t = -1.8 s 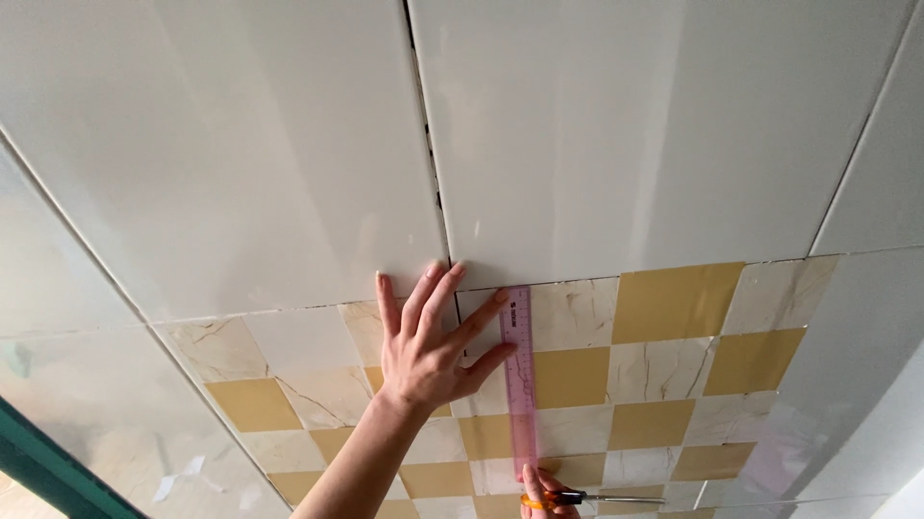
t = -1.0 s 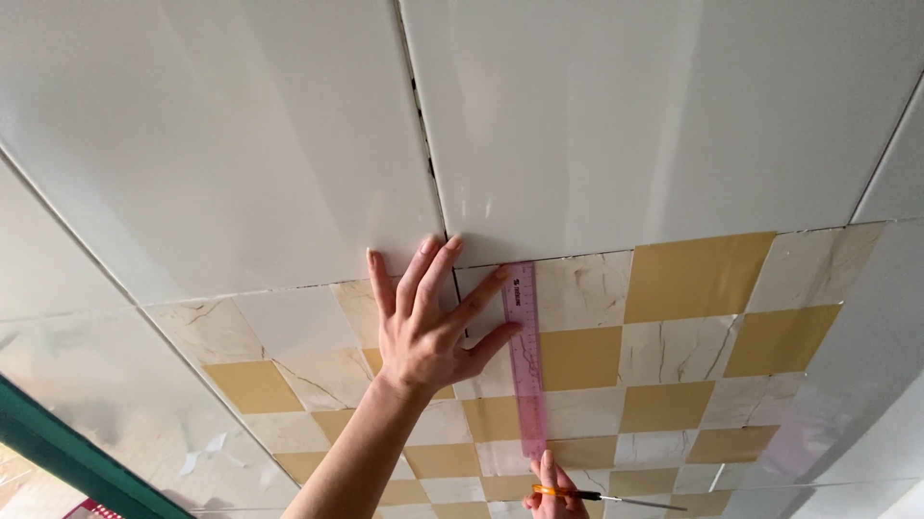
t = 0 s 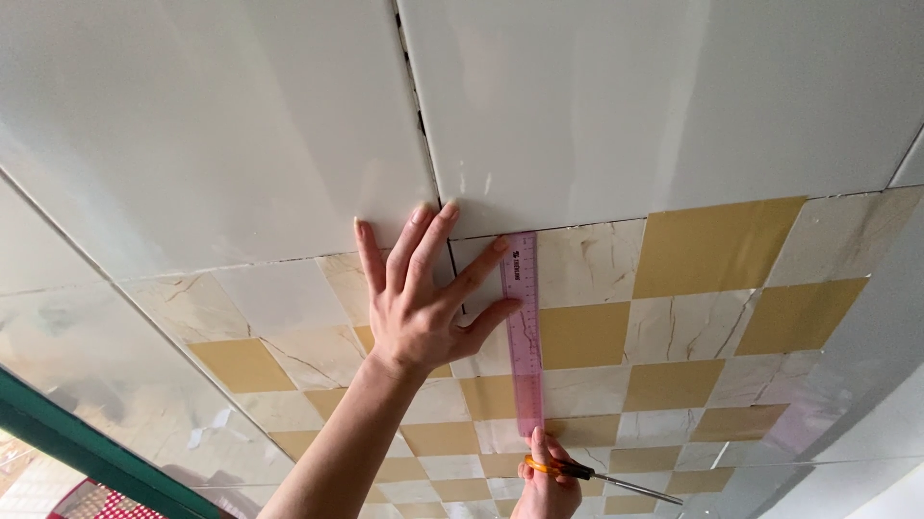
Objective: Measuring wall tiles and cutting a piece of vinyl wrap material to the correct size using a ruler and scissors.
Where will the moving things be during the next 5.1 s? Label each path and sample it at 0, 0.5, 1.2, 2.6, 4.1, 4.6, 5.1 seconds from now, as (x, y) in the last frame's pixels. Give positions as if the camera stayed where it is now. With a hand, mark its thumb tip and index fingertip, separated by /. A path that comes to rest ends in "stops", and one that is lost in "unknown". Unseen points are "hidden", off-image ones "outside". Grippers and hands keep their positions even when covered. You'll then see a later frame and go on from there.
pink transparent ruler: (525, 339) (525, 337) (526, 340) (541, 316) hidden hidden hidden
left hand: (526, 292)/(504, 239) (505, 289)/(506, 238) (515, 300)/(509, 240) (524, 328)/(505, 276) outside outside outside
right hand: (541, 434)/(536, 444) (540, 432)/(535, 446) (541, 436)/(532, 442) (540, 426)/(542, 423) unknown

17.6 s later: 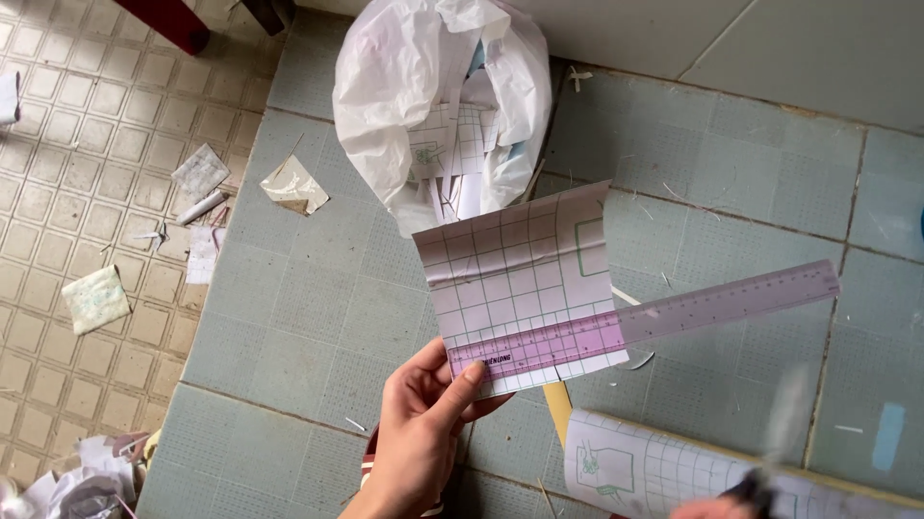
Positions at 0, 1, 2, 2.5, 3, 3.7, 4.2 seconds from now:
pink transparent ruler: (647, 320) (760, 330) (733, 353) stops
orange and black scissors: hidden (864, 448) hidden hidden (574, 465) (577, 463) hidden
square vinyl piece with grid backing: (523, 291) (521, 332) (519, 308) (526, 322) (543, 328) stops
left hand: (478, 368)/(489, 351) (492, 390)/(490, 366) (503, 371)/(492, 340) (506, 381)/(454, 297) (514, 395)/(462, 300) stops

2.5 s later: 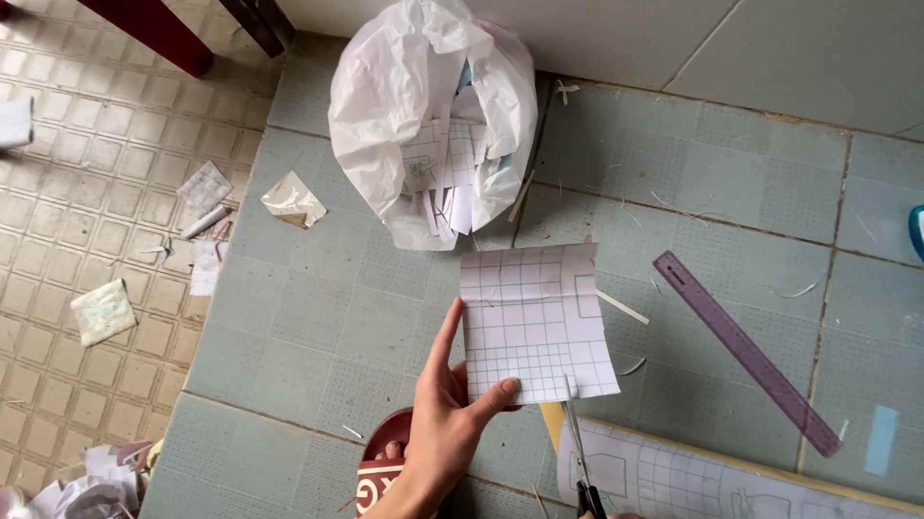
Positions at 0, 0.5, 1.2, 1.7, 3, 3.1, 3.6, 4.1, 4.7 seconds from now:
orange and black scissors: hidden (582, 465) (585, 463) hidden (588, 407) (586, 408) (629, 378) (594, 409) (606, 460)
square vinyl piece with grid backing: (536, 324) (553, 331) (554, 330) (554, 326) (584, 298) (586, 300) (635, 246) (608, 292) (594, 353)
left hand: (515, 385)/(462, 297) (522, 399)/(470, 301) (525, 400)/(471, 304) (527, 399)/(471, 301) (546, 363)/(503, 264) (545, 366)/(505, 263) (573, 331)/(519, 204) (549, 277)/(490, 148) (553, 442)/(477, 317)

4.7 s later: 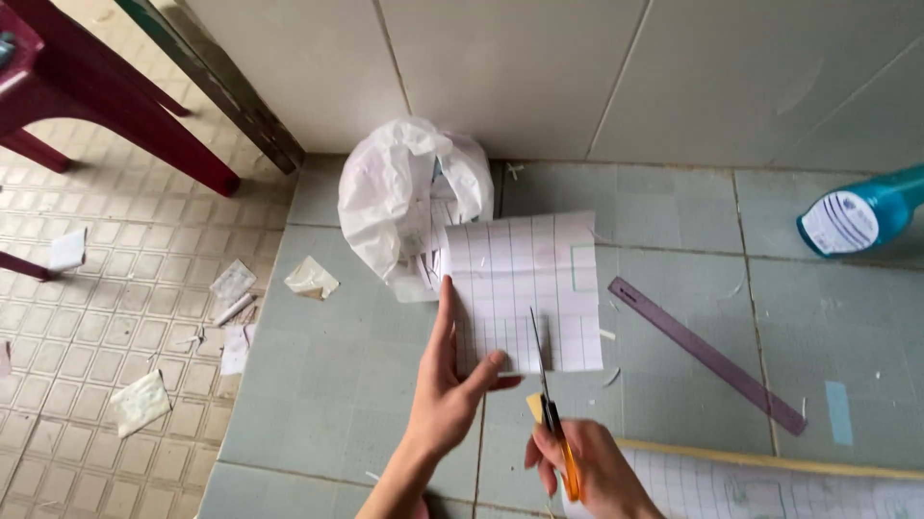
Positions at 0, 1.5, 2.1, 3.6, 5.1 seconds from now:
orange and black scissors: (549, 404) (546, 402) (552, 399) (553, 418) (551, 433)
square vinyl piece with grid backing: (524, 294) (517, 291) (524, 297) (521, 310) (513, 343)
left hand: (500, 358)/(446, 276) (504, 349)/(449, 283) (511, 355)/(456, 288) (500, 324)/(501, 326) (498, 329)/(490, 345)
right hand: (533, 430)/(534, 474) (535, 424)/(539, 481) (543, 423)/(544, 475) (539, 451)/(552, 491) (556, 485)/(555, 479)

